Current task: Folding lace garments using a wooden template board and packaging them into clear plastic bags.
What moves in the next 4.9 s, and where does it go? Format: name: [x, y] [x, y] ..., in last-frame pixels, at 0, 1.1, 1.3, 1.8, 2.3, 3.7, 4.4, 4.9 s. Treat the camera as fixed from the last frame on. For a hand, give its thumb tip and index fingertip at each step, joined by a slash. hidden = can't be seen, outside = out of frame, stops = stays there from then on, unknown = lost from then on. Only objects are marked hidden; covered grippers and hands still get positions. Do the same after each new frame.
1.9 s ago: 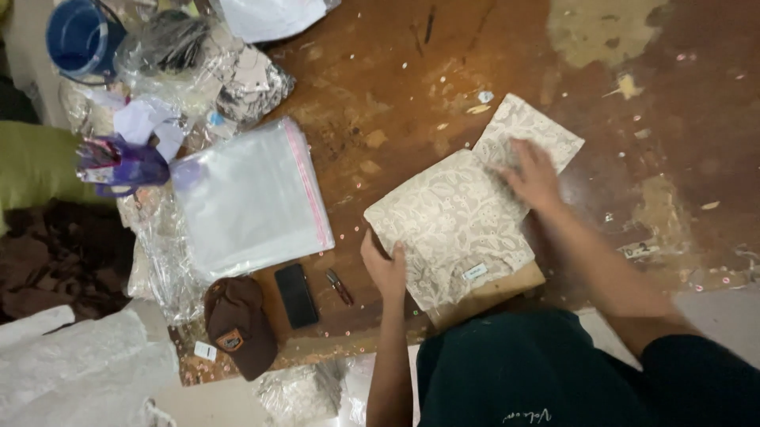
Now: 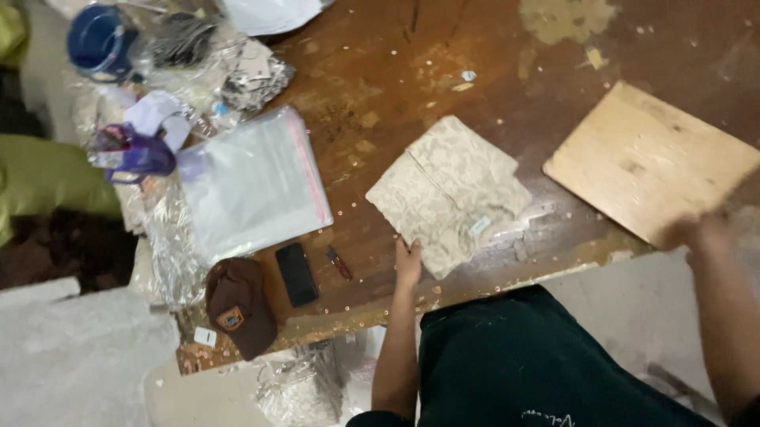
cream lace garment: [449, 196] [448, 206] [446, 210] [449, 225] [449, 219] [514, 214] [572, 241] [523, 232]
wooden template board: [651, 164] [626, 121] stops
clear plastic bag: hidden hidden hidden hidden hidden [392, 210] [413, 206] [438, 179]
left hand: [415, 239]/[409, 228] [416, 249]/[405, 244] [416, 251]/[404, 247] [412, 248]/[405, 253] [464, 242]/[454, 219] [440, 261]/[435, 257] [476, 223]/[476, 206] [495, 236]/[505, 224]
right hand: [685, 249]/[702, 211] [429, 163]/[428, 155] [425, 181]/[418, 177] [477, 189]/[486, 180] [432, 217]/[445, 190] [514, 200]/[525, 183] [571, 234]/[581, 210] [505, 241]/[504, 221]

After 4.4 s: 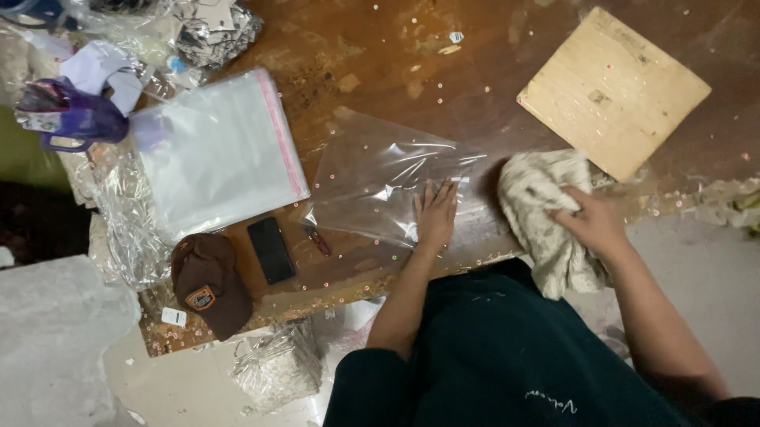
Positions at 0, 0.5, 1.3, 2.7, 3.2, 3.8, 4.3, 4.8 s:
cream lace garment: [552, 219] [504, 211] [466, 184] [447, 195] [449, 185] [449, 195] [447, 194] [436, 181]
clear plastic bag: [392, 181] [419, 154] [421, 132] [432, 176] [437, 170] [432, 172] [434, 179] [422, 170]
left hand: [456, 200]/[456, 182] [477, 214]/[487, 202] [439, 218]/[433, 188] [476, 204]/[458, 171] [497, 226]/[508, 202] [497, 241]/[502, 218] [488, 242]/[498, 220] [489, 231]/[492, 212]
right hand: [552, 212]/[563, 188] [486, 219]/[485, 198] [457, 177]/[462, 140] [456, 207]/[467, 164] [432, 152]/[476, 129] [476, 208]/[497, 169] [491, 228]/[500, 186] [447, 222]/[439, 201]

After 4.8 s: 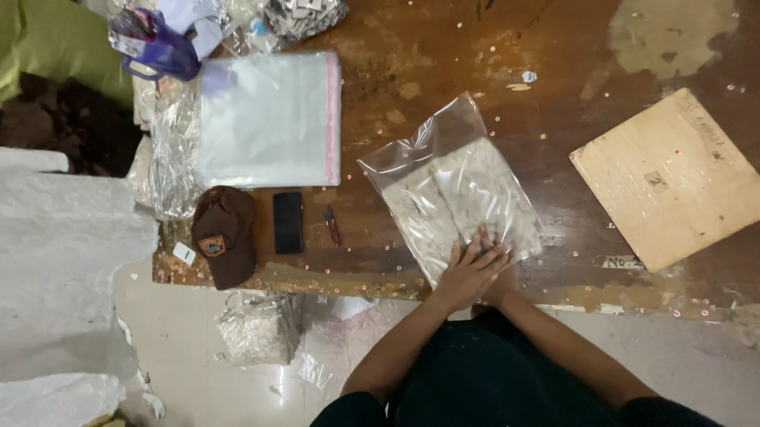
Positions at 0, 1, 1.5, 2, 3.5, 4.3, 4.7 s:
cream lace garment: [463, 211] [442, 186] [474, 196] [469, 178] [469, 178] [469, 178] [473, 202]
clear plastic bag: [454, 196] [446, 201] [477, 208] [470, 188] [468, 192] [470, 193] [472, 206]
left hand: [499, 275]/[508, 257] [433, 245]/[410, 230] [476, 268]/[472, 233] [421, 258]/[422, 224] [407, 242]/[416, 253] [412, 276]/[420, 272] [415, 263]/[413, 259]
right hand: [461, 252]/[461, 230] [492, 227]/[513, 200] [469, 281]/[476, 282] [485, 259]/[502, 235] [684, 268]/[694, 257] [526, 275]/[524, 270] [540, 252]/[543, 254]

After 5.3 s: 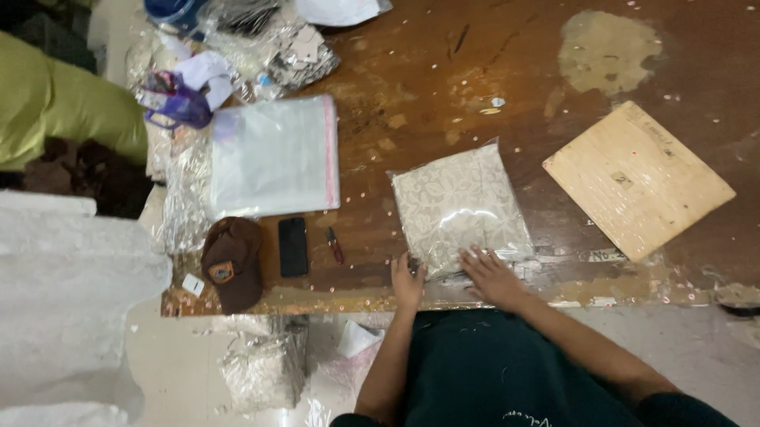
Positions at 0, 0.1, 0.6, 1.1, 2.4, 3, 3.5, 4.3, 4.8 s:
cream lace garment: [461, 210] [462, 208] [467, 231] [466, 247] [436, 49] hidden hidden hidden hidden
clear plastic bag: [461, 210] [462, 209] [468, 233] [469, 248] [439, 50] hidden hidden hidden hidden
left hand: [424, 265]/[408, 253] [425, 265]/[410, 256] [485, 310]/[484, 299] [487, 315]/[490, 307] [494, 300]/[494, 292] [505, 299]/[502, 288] [554, 419]/[563, 412] outside outside
right hand: [465, 287]/[459, 258] [485, 278]/[477, 251] [502, 209]/[504, 201] [445, 212]/[445, 195] [502, 34]/[506, 27] [502, 281]/[501, 274] [545, 415]/[548, 402] outside outside

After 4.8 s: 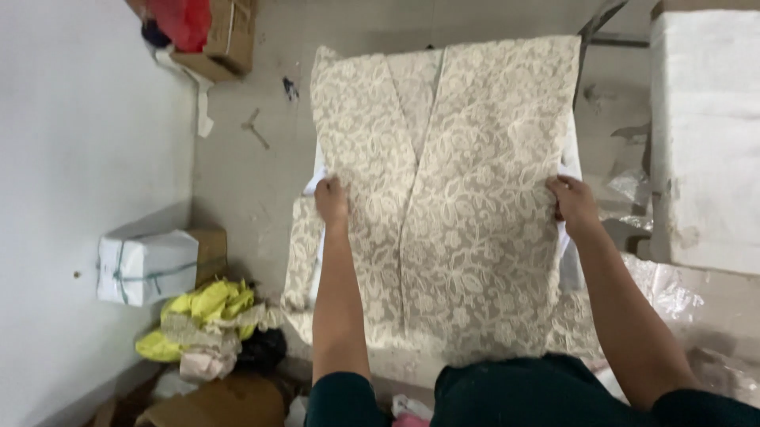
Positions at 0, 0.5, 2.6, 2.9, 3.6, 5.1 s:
cream lace garment: [442, 196] [438, 201] outside outside outside outside
left hand: [335, 179]/[329, 180] [326, 172]/[338, 171] outside outside outside outside
right hand: [553, 181]/[557, 181] [540, 156]/[536, 153] unknown

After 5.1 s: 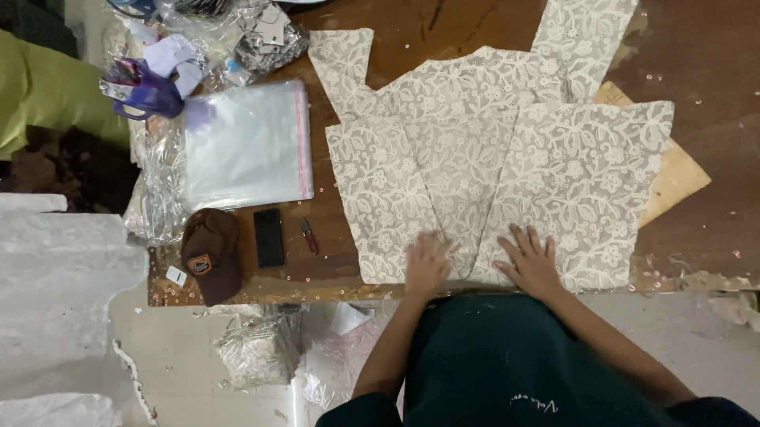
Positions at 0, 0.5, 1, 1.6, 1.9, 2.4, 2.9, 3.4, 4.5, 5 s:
wooden template board: [667, 172] [667, 172] [667, 172] [667, 172] [667, 171] [733, 56] [461, 108] [451, 92] stops
left hand: [448, 260]/[447, 236] [360, 261]/[360, 273] [424, 268]/[420, 258] [474, 288]/[480, 266] [475, 290]/[482, 267] [453, 241]/[457, 222] [418, 167]/[414, 160] [400, 162]/[393, 144] [460, 263]/[466, 247] [368, 244]/[365, 231]
right hand: [498, 261]/[499, 235] [632, 260]/[631, 262] [579, 244]/[581, 241] [686, 173]/[692, 160] [660, 193]/[685, 199] [701, 117]/[708, 127] [515, 143]/[519, 147] [446, 173]/[446, 148] [453, 199]/[463, 183] [351, 168]/[355, 162]

